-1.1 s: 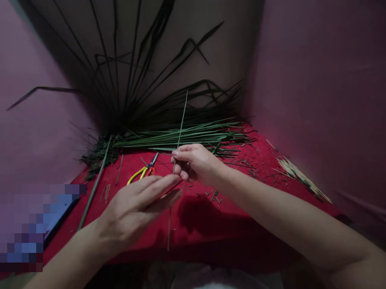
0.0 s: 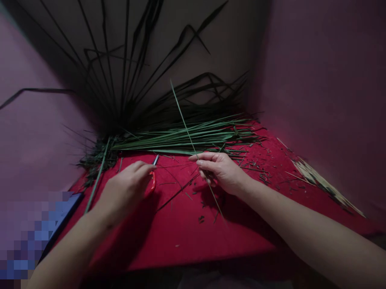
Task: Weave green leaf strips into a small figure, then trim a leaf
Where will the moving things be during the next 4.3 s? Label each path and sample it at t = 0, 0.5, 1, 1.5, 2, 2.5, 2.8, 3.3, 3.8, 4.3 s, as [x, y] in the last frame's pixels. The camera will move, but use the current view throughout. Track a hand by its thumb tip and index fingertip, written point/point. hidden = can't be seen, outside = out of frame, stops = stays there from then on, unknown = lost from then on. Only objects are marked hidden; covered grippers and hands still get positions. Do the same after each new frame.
thin green leaf strip: [195, 153] [182, 147] [185, 152] [179, 148] [176, 151] [172, 151] [176, 158] [172, 152] [173, 155] [174, 159]
red and yellow scissors: [150, 174] [140, 171] [136, 182] [163, 198] [168, 198] [164, 193] [155, 183] [169, 203] [169, 203] [160, 195]
left hand: [152, 176]/[158, 171] [141, 165]/[144, 157] [155, 169]/[156, 163] [183, 184]/[188, 169] [186, 184]/[192, 171] [184, 183]/[190, 173] [173, 172]/[176, 162] [185, 187]/[193, 174] [184, 187]/[192, 174] [180, 182]/[185, 170]
right hand: [196, 163]/[190, 160] [195, 165]/[186, 165] [197, 172]/[195, 169] [195, 172]/[197, 173] [194, 173]/[196, 177] [194, 174]/[197, 177] [194, 174]/[196, 176] [194, 177]/[194, 178] [195, 176]/[199, 179] [194, 175]/[197, 179]

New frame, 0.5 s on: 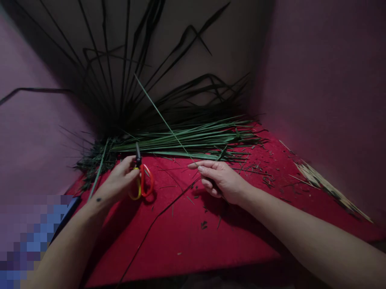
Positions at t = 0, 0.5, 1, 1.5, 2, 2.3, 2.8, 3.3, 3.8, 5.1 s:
thin green leaf strip: [184, 149] [188, 155] [181, 150] [178, 154] [174, 154] [178, 161] [174, 155] [175, 158] [176, 161] [176, 163]
red and yellow scissors: [141, 174] [137, 186] [166, 204] [170, 203] [166, 198] [156, 187] [171, 209] [171, 208] [162, 200] [164, 200]
left hand: [141, 168]/[144, 159] [156, 172]/[157, 166] [185, 188]/[190, 173] [188, 188]/[194, 174] [186, 187]/[192, 176] [175, 176]/[178, 165] [187, 191]/[195, 178] [186, 191]/[194, 177] [182, 186]/[187, 173] [184, 191]/[189, 182]
right hand: [198, 168]/[188, 168] [200, 175]/[198, 172] [197, 176]/[200, 177] [197, 177]/[198, 181] [196, 177]/[200, 180] [196, 178]/[199, 179] [197, 181]/[196, 182] [197, 179]/[201, 183] [196, 179]/[200, 183] [197, 179]/[195, 180]

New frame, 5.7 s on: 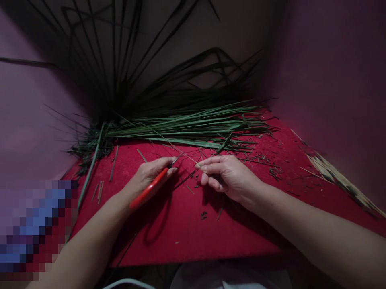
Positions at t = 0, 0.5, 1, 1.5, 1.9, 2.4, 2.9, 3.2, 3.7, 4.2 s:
red and yellow scissors: [154, 182] [161, 190] [159, 190] [163, 194] [158, 190] [157, 190] [161, 195] [162, 195] [163, 194] [153, 187]
left hand: [177, 171]/[179, 164] [184, 175]/[187, 171] [187, 175]/[189, 161] [185, 179]/[191, 161] [185, 175]/[187, 159] [181, 173]/[183, 156] [188, 176]/[190, 158] [188, 178]/[190, 160] [187, 174]/[188, 156] [181, 169]/[180, 154]
right hand: [201, 170]/[198, 167] [201, 171]/[195, 166] [200, 177]/[191, 167] [195, 172]/[196, 169] [196, 171]/[190, 164] [198, 170]/[191, 164] [197, 169]/[193, 164] stops

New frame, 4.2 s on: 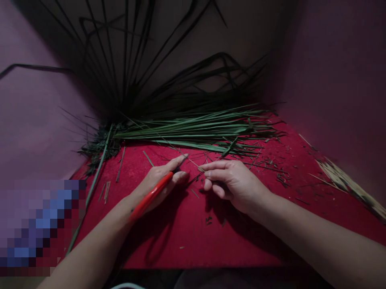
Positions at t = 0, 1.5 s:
red and yellow scissors: [158, 189] [154, 176]

